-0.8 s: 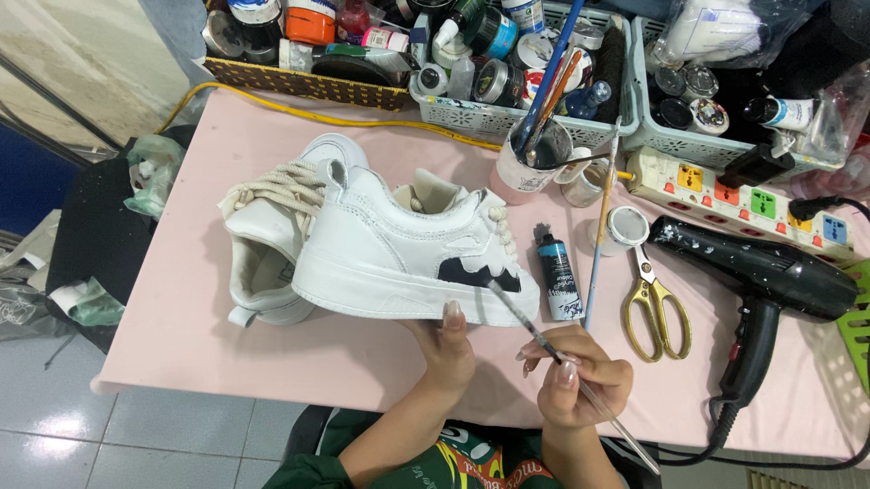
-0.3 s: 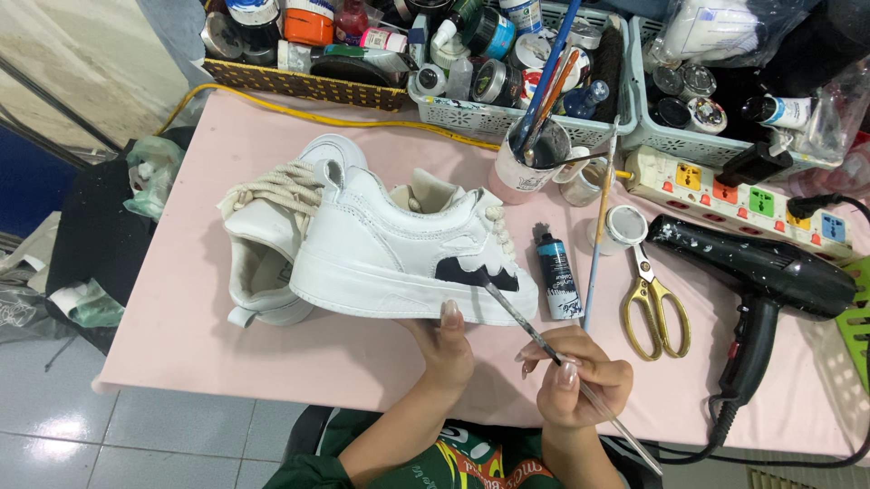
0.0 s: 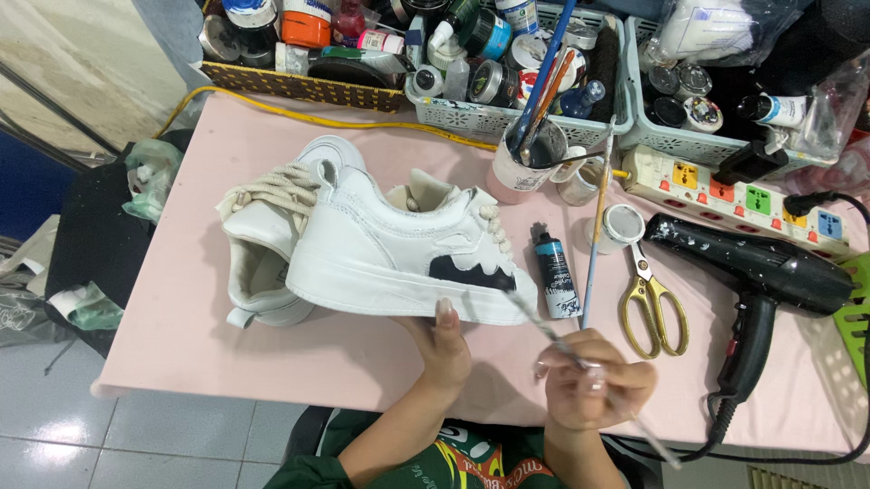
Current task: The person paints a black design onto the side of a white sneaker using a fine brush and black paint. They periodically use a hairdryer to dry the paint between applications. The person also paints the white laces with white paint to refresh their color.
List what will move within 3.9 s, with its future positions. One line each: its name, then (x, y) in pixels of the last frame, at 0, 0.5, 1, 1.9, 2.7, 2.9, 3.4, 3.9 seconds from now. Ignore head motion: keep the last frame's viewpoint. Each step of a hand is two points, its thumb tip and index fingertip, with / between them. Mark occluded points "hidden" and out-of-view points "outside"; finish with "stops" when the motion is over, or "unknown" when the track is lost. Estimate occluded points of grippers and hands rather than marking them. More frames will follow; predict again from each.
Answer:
white sneaker with black design: (408, 257) (416, 244) (412, 239) (406, 238) (402, 234) (402, 235) (401, 239) (444, 247)
fine paintbrush with silver handle: (589, 374) (689, 344) (786, 316) (759, 311) (590, 289) (566, 282) (555, 283) (555, 283)
black hair dryer: (754, 280) (754, 280) (754, 280) (754, 280) (754, 280) (754, 280) (754, 280) (755, 258)
left hand: (445, 305)/(392, 277) (419, 285)/(390, 262) (415, 284)/(392, 260) (414, 280)/(386, 260) (408, 279)/(380, 257) (409, 280)/(381, 258) (410, 284)/(381, 263) (448, 289)/(416, 267)
right hand: (596, 371)/(603, 363) (687, 359)/(694, 344) (783, 312)/(776, 311) (753, 291)/(759, 305) (592, 321)/(584, 281) (584, 318)/(567, 281) (589, 309)/(576, 271) (728, 303)/(754, 308)

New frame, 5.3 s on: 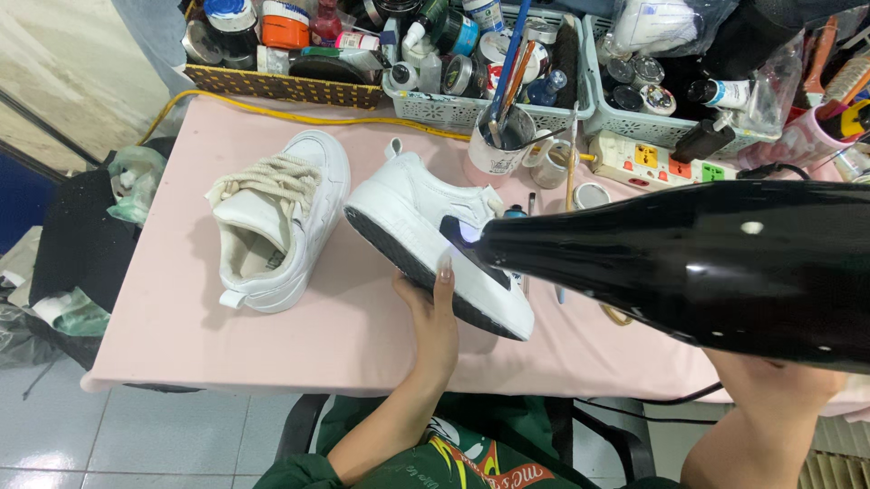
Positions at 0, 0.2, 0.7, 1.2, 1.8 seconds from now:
black hair dryer: (720, 272) (740, 276) (733, 276) (715, 261) (741, 258)
right hand: (703, 303)/(757, 287) (713, 312)/(778, 291) (704, 306)/(803, 277) (694, 289)/(790, 263) (707, 288)/(798, 260)

